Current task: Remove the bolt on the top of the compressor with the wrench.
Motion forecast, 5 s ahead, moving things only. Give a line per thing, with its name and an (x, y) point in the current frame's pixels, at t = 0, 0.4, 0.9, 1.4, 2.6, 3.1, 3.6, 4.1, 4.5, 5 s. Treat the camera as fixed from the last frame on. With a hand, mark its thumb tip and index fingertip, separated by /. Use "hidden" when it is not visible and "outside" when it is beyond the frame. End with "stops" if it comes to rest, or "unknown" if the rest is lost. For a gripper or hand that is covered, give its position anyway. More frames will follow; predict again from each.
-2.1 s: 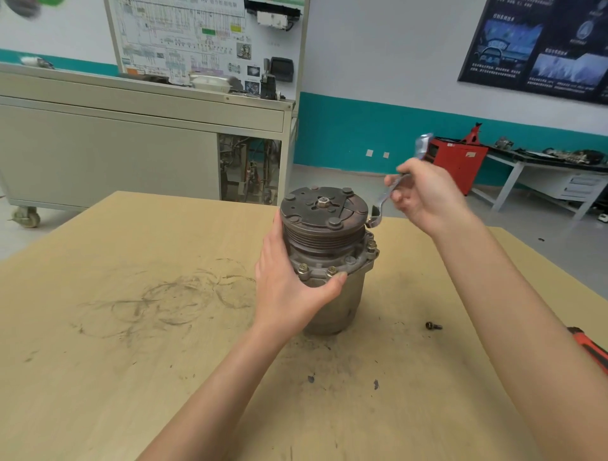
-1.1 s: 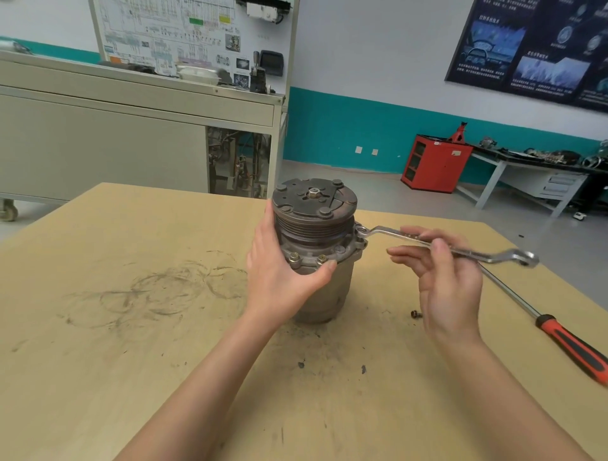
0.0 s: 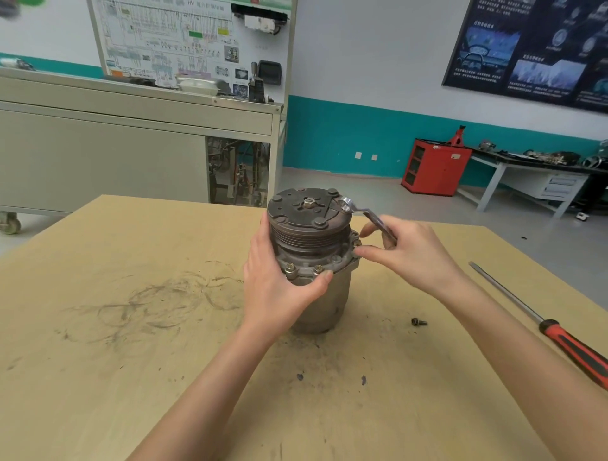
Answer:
silver offset ring wrench: (378, 223) (369, 224) (428, 289) (426, 276) (428, 264) (420, 277) (442, 272) (363, 315) (344, 321) (403, 313)
metal compressor with pulley: (311, 259) (311, 259) (310, 261) (311, 262) (297, 255) (297, 256) (301, 258) stops
dark flange bolt: (355, 242) (354, 239) (415, 318) (400, 314) stops
dark flange bolt: (318, 271) (318, 271) (318, 271) (318, 271) (318, 271) (332, 263) (343, 262) stops
left hand: (334, 269)/(270, 205) (333, 270)/(269, 206) (319, 237)/(253, 157) (322, 243)/(274, 161) (308, 240)/(247, 167) (319, 241)/(253, 174) (340, 240)/(253, 179) stops
right hand: (350, 245)/(360, 238) (352, 238)/(356, 233) (415, 309)/(425, 316) (414, 280)/(412, 298) (411, 253)/(390, 257) (399, 265)/(385, 255) (414, 254)/(393, 261) (346, 280)/(360, 274) (330, 284)/(341, 279) (377, 286)/(362, 279)

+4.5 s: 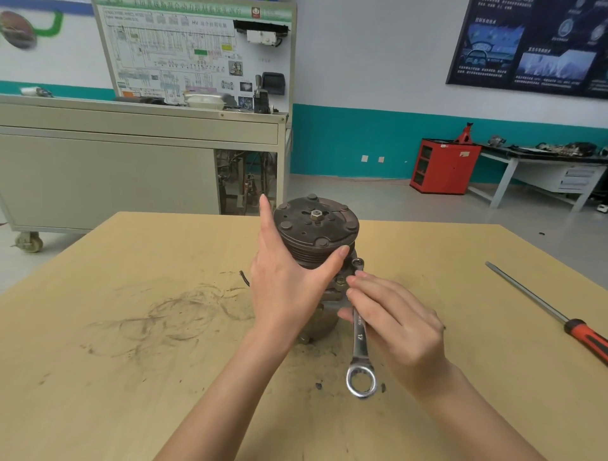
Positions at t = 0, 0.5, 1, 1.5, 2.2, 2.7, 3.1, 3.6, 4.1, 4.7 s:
silver offset ring wrench: (360, 328) (420, 319) (377, 221) (438, 255) (418, 251) (358, 226) (449, 203) (387, 321) (415, 244) (360, 225)
left hand: (351, 248)/(263, 190) (350, 246)/(262, 189) (351, 247)/(269, 190) (349, 249)/(269, 193) (342, 246)/(265, 193) (336, 244)/(264, 195) (334, 245)/(265, 196) (328, 250)/(265, 200) (324, 266)/(268, 211) (327, 267)/(272, 214)
right hand: (344, 292)/(355, 286) (391, 292)/(376, 286) (375, 217)/(370, 213) (400, 240)/(386, 248) (406, 248)/(403, 244) (353, 219)/(336, 216) (433, 191)/(424, 203) (363, 296)/(372, 285) (409, 241)/(406, 239) (354, 215)/(344, 212)

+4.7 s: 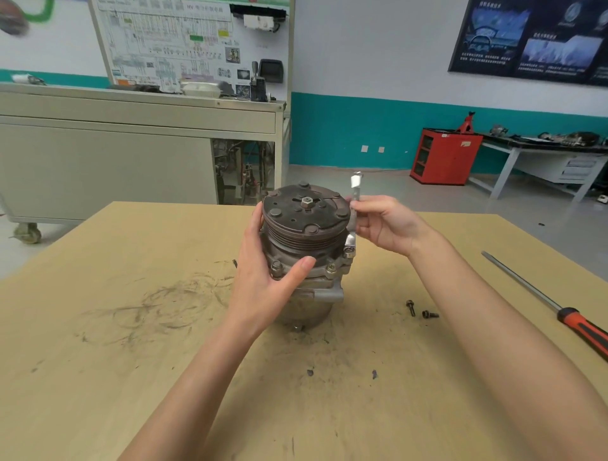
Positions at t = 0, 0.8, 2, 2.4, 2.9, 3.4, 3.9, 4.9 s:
silver offset ring wrench: (353, 213) (362, 313) (398, 302) (386, 308) (380, 314) (429, 262) (358, 211) (385, 278)
right hand: (348, 203)/(338, 201) (344, 284)/(356, 273) (370, 282)/(364, 265) (359, 285)/(357, 272) (358, 288)/(355, 276) (416, 257)/(417, 253) (353, 203)/(344, 198) (358, 259)/(359, 251)

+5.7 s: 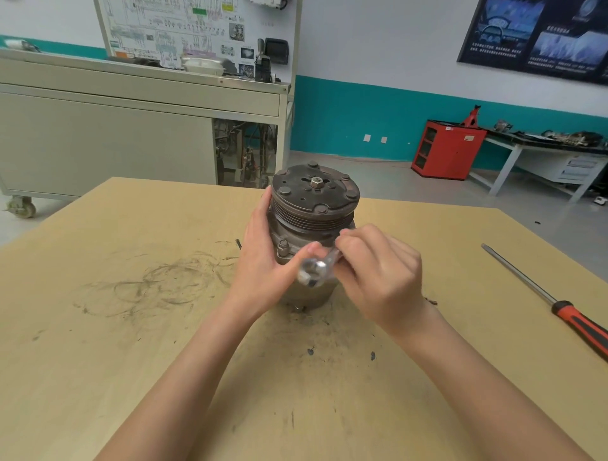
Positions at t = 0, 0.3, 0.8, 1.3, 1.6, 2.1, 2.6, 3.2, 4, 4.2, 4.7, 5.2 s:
silver offset ring wrench: (329, 260) (336, 286) (430, 241) (368, 195) (371, 193) (417, 260) (422, 274) (360, 199) (376, 292) (385, 288) (414, 225) (375, 195)
right hand: (334, 230)/(345, 243) (328, 261)/(347, 255) (424, 240)/(415, 234) (366, 183)/(357, 179) (369, 182)/(362, 179) (383, 240)/(378, 236) (402, 254)/(384, 253) (359, 191)/(348, 192) (359, 270)/(358, 257) (365, 269)/(361, 255) (409, 221)/(403, 222) (374, 179)/(370, 187)

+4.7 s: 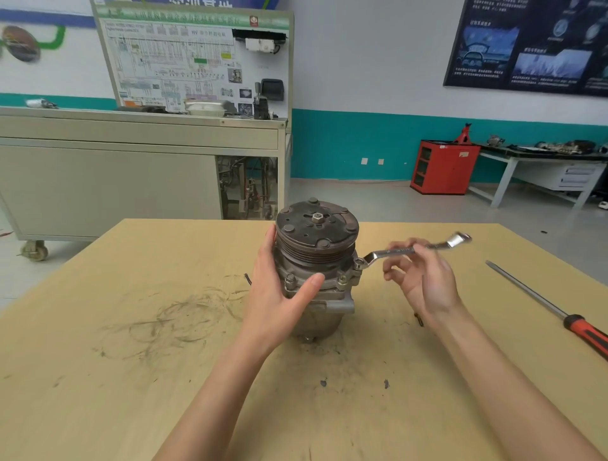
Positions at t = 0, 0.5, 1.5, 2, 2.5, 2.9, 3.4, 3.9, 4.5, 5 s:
silver offset ring wrench: (414, 250) (374, 223) (384, 323) (415, 247) (361, 228) (431, 201) (378, 318) (407, 233) (386, 203) (392, 311)
right hand: (409, 245)/(403, 247) (372, 208)/(369, 216) (362, 297)/(368, 285) (410, 243)/(406, 241) (355, 219)/(341, 219) (433, 184)/(421, 199) (360, 290)/(368, 280) (403, 228)/(404, 226) (383, 191)/(377, 196) (366, 289)/(375, 279)

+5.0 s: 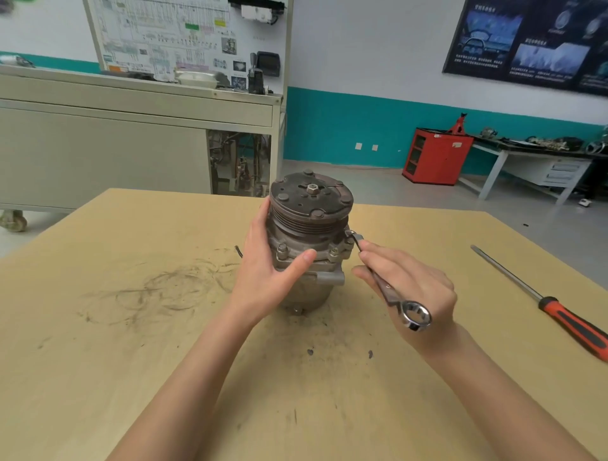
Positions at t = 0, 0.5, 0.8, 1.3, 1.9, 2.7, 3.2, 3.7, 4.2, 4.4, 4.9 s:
silver offset ring wrench: (382, 281) (368, 291) (408, 282) (364, 203) (428, 224) (394, 275) (426, 235) (446, 238) (427, 274) (421, 280) (389, 211)
dark flange bolt: (350, 240) (351, 237) (350, 237) (351, 239) (350, 240) (357, 230) (356, 237) stops
left hand: (317, 248)/(272, 193) (317, 247)/(271, 194) (316, 247)/(270, 193) (318, 247)/(272, 193) (318, 249)/(266, 188) (333, 252)/(264, 198) stops
right hand: (358, 259)/(367, 251) (346, 267)/(358, 257) (383, 261)/(370, 258) (361, 196)/(353, 195) (399, 213)/(389, 212) (370, 257)/(377, 245) (405, 233)/(393, 231) (417, 223)/(398, 210) (404, 256)/(385, 253) (401, 264)/(382, 264) (386, 193)/(389, 199)

